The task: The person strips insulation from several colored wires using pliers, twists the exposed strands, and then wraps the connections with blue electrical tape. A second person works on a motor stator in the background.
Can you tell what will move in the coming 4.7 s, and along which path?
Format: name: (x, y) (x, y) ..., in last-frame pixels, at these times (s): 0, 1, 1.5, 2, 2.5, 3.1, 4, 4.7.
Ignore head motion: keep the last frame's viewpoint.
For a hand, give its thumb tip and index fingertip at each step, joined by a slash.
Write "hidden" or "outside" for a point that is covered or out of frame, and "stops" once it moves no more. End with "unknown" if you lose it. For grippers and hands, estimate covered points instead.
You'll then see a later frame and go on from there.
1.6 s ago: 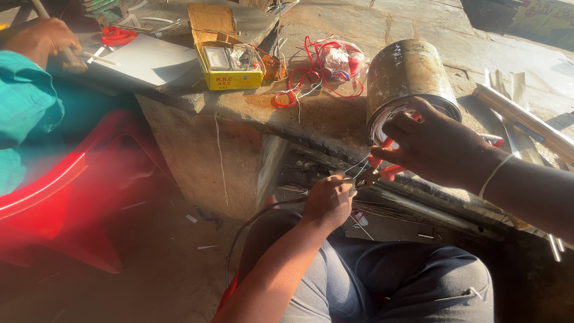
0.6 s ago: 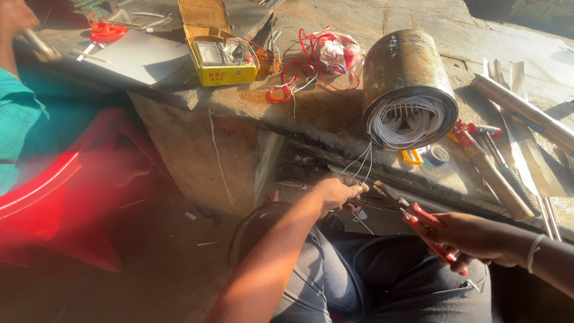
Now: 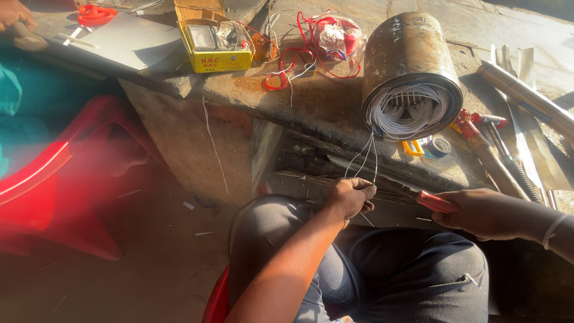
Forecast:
red-handled pliers: (430, 201) (457, 201) (392, 221) (387, 227) (385, 225) (378, 224) (371, 230) (373, 229)
white lead wires joined to black cable: (363, 168) (372, 161) (333, 152) (350, 159) stops
left hand: (374, 188)/(374, 188) (385, 178)/(385, 178) (317, 143)/(316, 143) (348, 177)/(349, 172) (346, 179)/(350, 173) stops
right hand: (433, 217)/(434, 206) (462, 205)/(466, 216) (390, 230)/(377, 230) (398, 233)/(382, 234) (396, 222)/(376, 225) (384, 223)/(364, 227) (381, 230)/(353, 227) (385, 224)/(353, 225)

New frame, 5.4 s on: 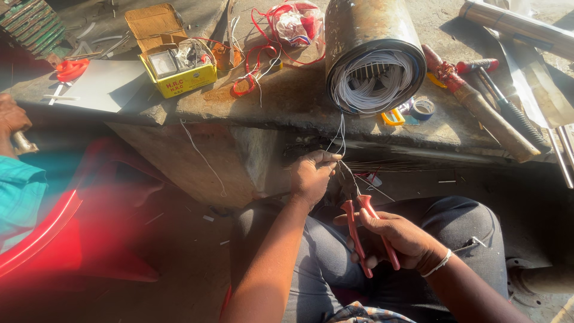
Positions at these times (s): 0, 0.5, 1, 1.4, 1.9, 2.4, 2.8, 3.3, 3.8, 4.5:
red-handled pliers: (361, 214) (368, 212) (371, 210) (365, 214) (362, 214) (381, 200) (380, 200) (377, 197) (382, 209) (393, 127)
left hand: (336, 162)/(340, 156) (336, 162)/(340, 157) (338, 162)/(341, 158) (338, 163)/(343, 157) (340, 164)/(345, 158) (336, 168)/(337, 166) (336, 164)/(335, 165) (333, 159)/(334, 161) (334, 156)/(333, 158) (352, 160)/(345, 159)
right hand: (365, 211)/(341, 219) (370, 215)/(354, 222) (375, 208)/(354, 217) (367, 208)/(346, 219) (370, 207)/(347, 217) (376, 214)/(373, 201) (374, 214)/(375, 199) (370, 209)/(370, 201) (381, 229)/(378, 210) (419, 123)/(377, 110)

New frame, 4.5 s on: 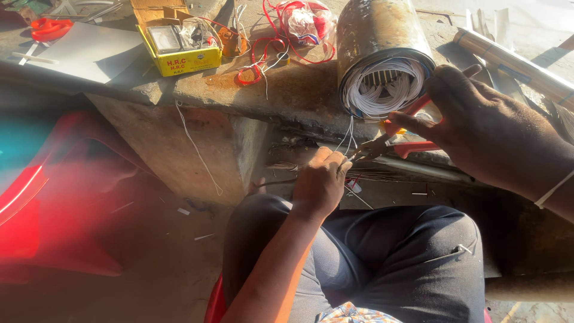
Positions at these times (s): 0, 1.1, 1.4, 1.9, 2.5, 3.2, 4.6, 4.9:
red-handled pliers: (402, 135) (392, 145) (416, 149) (398, 194) (388, 193) (401, 202) (462, 143) (462, 143)
roll of blue electrical tape: (421, 121) (421, 121) (421, 121) (421, 121) (421, 121) (421, 121) (343, 185) (327, 175)
white lead wires joined to black cable: (347, 144) (347, 145) (345, 150) (342, 151) (342, 149) (335, 148) (327, 151) (313, 144)
left hand: (350, 163)/(343, 161) (352, 165)/(345, 169) (348, 167)/(347, 171) (346, 167)/(345, 166) (343, 166)/(340, 168) (337, 162)/(334, 166) (335, 183)/(332, 177) (293, 151)/(289, 139)
right hand: (426, 133)/(388, 116) (420, 143)/(389, 131) (454, 151)/(433, 117) (400, 206)/(411, 218) (385, 208)/(388, 211) (396, 215)/(389, 206) (339, 199)/(335, 187) (324, 186)/(324, 185)

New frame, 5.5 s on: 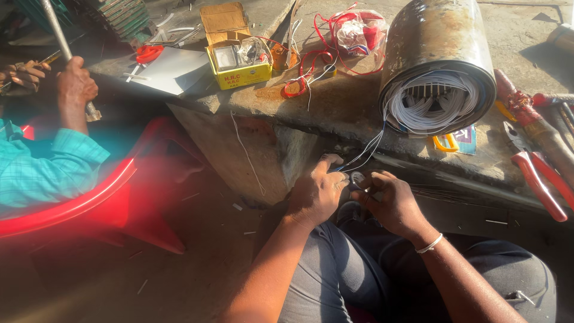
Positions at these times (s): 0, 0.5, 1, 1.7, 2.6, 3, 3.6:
roll of blue electrical tape: (358, 181) (343, 170) (344, 172) (346, 177) (339, 182) (350, 180) (348, 171)
white lead wires joined to black cable: (357, 159) (360, 155) (363, 153) (363, 154) (364, 153) (370, 155) (379, 149)
left hand: (345, 182)/(344, 179) (332, 172)/(332, 157) (330, 171)/(343, 158) (345, 164)/(340, 164) (333, 184)/(335, 179) (342, 175)/(341, 179) (352, 169)/(350, 172)
right hand: (354, 197)/(362, 191) (347, 179)/(346, 162) (346, 180)/(342, 155) (345, 187)/(340, 169) (341, 162)/(336, 153) (355, 185)/(346, 168) (370, 154)/(361, 162)

